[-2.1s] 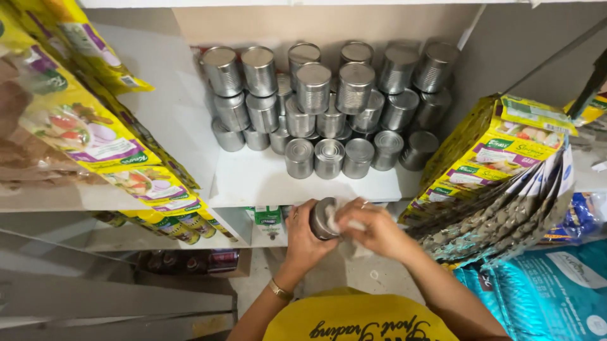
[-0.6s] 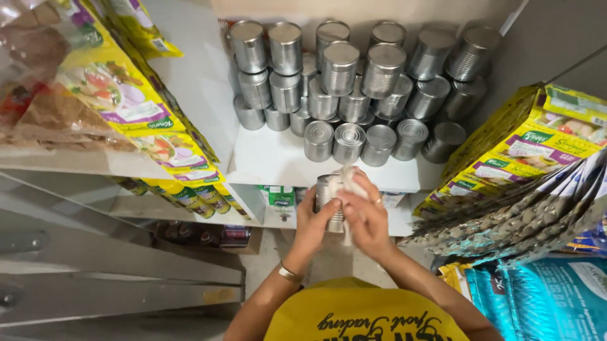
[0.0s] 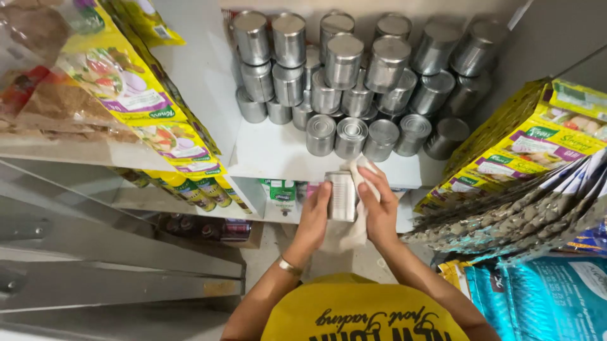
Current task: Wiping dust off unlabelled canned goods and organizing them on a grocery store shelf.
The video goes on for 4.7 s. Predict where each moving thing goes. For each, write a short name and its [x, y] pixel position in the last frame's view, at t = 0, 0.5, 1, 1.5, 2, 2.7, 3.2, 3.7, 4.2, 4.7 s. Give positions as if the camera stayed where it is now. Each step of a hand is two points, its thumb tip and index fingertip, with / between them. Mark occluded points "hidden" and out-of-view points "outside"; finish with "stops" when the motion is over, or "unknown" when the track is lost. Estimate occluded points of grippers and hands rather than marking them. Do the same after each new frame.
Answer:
off-white cloth: [358, 210] [351, 206] [339, 239] [355, 235] [382, 232] [401, 225] [397, 226] [394, 227] [386, 227] [351, 203]
unlabelled silver can: [340, 196] [332, 211] [321, 184] [324, 185] [349, 32] [372, 20] [381, 8] [376, 18] stops
unlabelled silver can: [321, 134] [321, 134] [321, 134] [321, 134] [321, 134] [321, 134] [321, 134] [322, 137] [318, 149] [332, 206]
left hand: [324, 182]/[339, 183] [340, 195]/[332, 183] [332, 185]/[297, 168] [337, 184]/[300, 165] [370, 35]/[321, 3] [395, 15]/[372, 3] [406, 18]/outside [335, 159]/[307, 132] [333, 155]/[307, 137] [339, 223]/[323, 185]
right hand: [361, 187]/[358, 173] [349, 199]/[346, 187] [351, 200]/[331, 198] [366, 195]/[352, 192] [396, 207]/[384, 193] [416, 206]/[407, 201] [413, 205]/[405, 202] [406, 204]/[393, 198] [411, 203]/[399, 196] [345, 192]/[346, 188]

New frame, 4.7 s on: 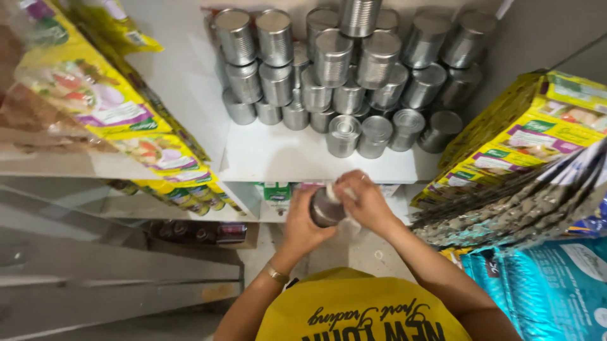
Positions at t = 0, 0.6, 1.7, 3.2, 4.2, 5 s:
off-white cloth: [345, 204] [359, 223] [345, 204] [379, 210] [382, 207] [381, 204]
unlabelled silver can: [326, 207] [319, 203] [327, 202] [306, 146] stops
left hand: [333, 224]/[315, 186] [333, 224]/[314, 186] [314, 191]/[325, 185] [264, 87]/[227, 75] [260, 93]/[217, 67] [261, 88]/[214, 70]
right hand: [338, 193]/[339, 188] [350, 215]/[342, 208] [359, 191]/[351, 180] [396, 198]/[382, 191] stops

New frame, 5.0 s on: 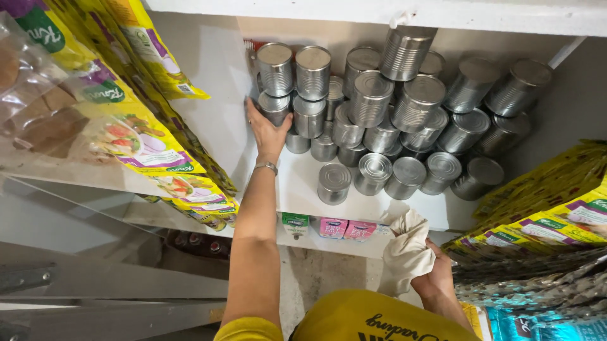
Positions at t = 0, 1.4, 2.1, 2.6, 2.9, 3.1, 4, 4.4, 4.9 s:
off-white cloth: [406, 246] [403, 251] [406, 253] [398, 251] [399, 250] [404, 253] [407, 256] [398, 255] [375, 227]
unlabelled silver can: [334, 184] [334, 184] [334, 184] [334, 184] [334, 184] [334, 184] [334, 184] [338, 179] [363, 241]
left hand: [291, 117]/[247, 97] [324, 118]/[294, 103] [326, 115]/[292, 104] [323, 110]/[283, 92] [288, 67]/[249, 36] [284, 71]/[242, 38] [333, 151]/[310, 123] [353, 194]/[326, 164] [374, 264]/[358, 218]
right hand: [425, 241]/[411, 230] [421, 242]/[406, 232] [423, 243]/[407, 233] [417, 242]/[400, 232] [419, 242]/[403, 233] [423, 245]/[407, 234] [427, 247]/[410, 230] [424, 238]/[409, 226] [378, 238]/[377, 230]

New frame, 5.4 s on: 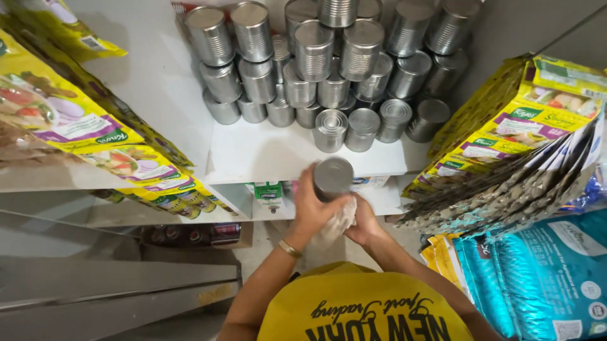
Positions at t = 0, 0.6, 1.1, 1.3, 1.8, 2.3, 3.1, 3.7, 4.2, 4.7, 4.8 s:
off-white cloth: [338, 221] [353, 163] [345, 145] [347, 143] [343, 140] [346, 142] [369, 107] [371, 116] [363, 109] [374, 141] [381, 176]
unlabelled silver can: [333, 179] [272, 146] [279, 150] stops
left hand: [348, 197]/[316, 162] [295, 150]/[250, 130] [314, 99]/[282, 67] [313, 98]/[279, 68] [313, 98]/[279, 69] [322, 84]/[284, 58] [324, 65]/[285, 25] [353, 3]/outside [350, 4]/outside [331, 43]/[301, 6] [293, 100]/[264, 74]
right hand: [348, 192]/[332, 192] [362, 127]/[362, 125] [323, 103]/[355, 96] [328, 98]/[354, 92] [323, 99]/[354, 91] [327, 101]/[351, 90] [361, 64]/[387, 34] [373, 75]/[395, 53] [359, 67]/[380, 49] [380, 101]/[389, 93] [369, 139]/[368, 134]

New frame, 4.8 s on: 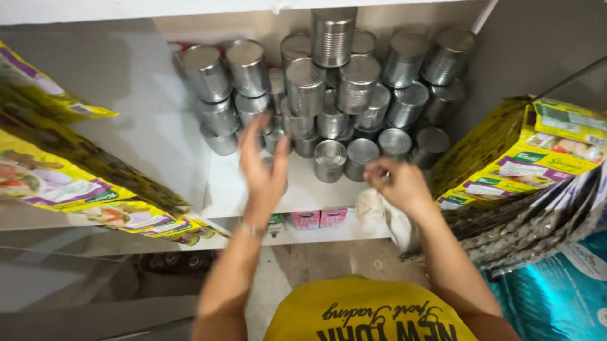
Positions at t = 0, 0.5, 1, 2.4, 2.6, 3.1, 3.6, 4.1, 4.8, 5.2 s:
off-white cloth: [382, 214] [353, 202] [342, 198] [361, 202] [361, 203] [378, 195] [395, 262] [368, 241] [350, 223] [363, 232]
unlabelled silver can: [275, 179] [269, 173] [272, 169] stops
unlabelled silver can: [329, 160] [327, 159] [318, 159] [313, 162] stops
unlabelled silver can: [395, 146] [395, 146] [395, 146] [395, 146] [395, 146] [389, 144] [380, 221] [329, 260] [329, 254] [351, 249]
left hand: [289, 142]/[259, 117] [284, 189]/[246, 157] [285, 189]/[243, 161] [286, 181]/[249, 156] [287, 182]/[244, 158] [326, 229]/[310, 205] [356, 263]/[338, 209] [345, 270]/[306, 210] [348, 258]/[292, 208] [369, 251]/[319, 200]
right hand: [368, 175]/[367, 170] [330, 172]/[338, 148] [316, 175]/[326, 143] [347, 175]/[361, 143] [349, 176]/[362, 145] [377, 161]/[399, 135] [378, 235]/[391, 198] [372, 215]/[373, 208] [354, 203]/[344, 201] [358, 227]/[340, 225]

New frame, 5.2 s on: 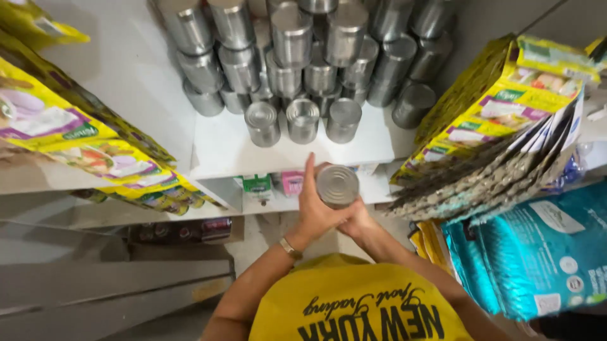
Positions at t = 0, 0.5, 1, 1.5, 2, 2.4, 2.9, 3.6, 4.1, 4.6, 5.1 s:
off-white cloth: [350, 190] [368, 202] [365, 200] [363, 199] [369, 194] [376, 191] [372, 191] [348, 207] [328, 237] [339, 142] [343, 181]
unlabelled silver can: [337, 188] [379, 129] [380, 131] [380, 126] [377, 121] stops
unlabelled silver can: [413, 105] [413, 105] [413, 105] [413, 105] [413, 105] [414, 103] [417, 104] [353, 171] [306, 190] [316, 206] [292, 203]
left hand: [355, 200]/[306, 152] [391, 135]/[385, 85] [389, 142]/[380, 120] [382, 140]/[382, 118] [389, 125]/[394, 109] [410, 112]/[403, 104] [406, 107]/[409, 80] [356, 177]/[337, 145] [336, 207]/[297, 167] [334, 210]/[305, 172] [313, 200]/[285, 168]
right hand: [345, 188]/[328, 187] [387, 185]/[372, 181] [384, 184]/[370, 178] [381, 183]/[367, 177] [389, 180]/[375, 174] [397, 173]/[384, 168] [391, 173]/[375, 169] [372, 168]/[356, 161] [336, 186]/[317, 186] [318, 186]/[322, 180] [367, 157]/[365, 158]

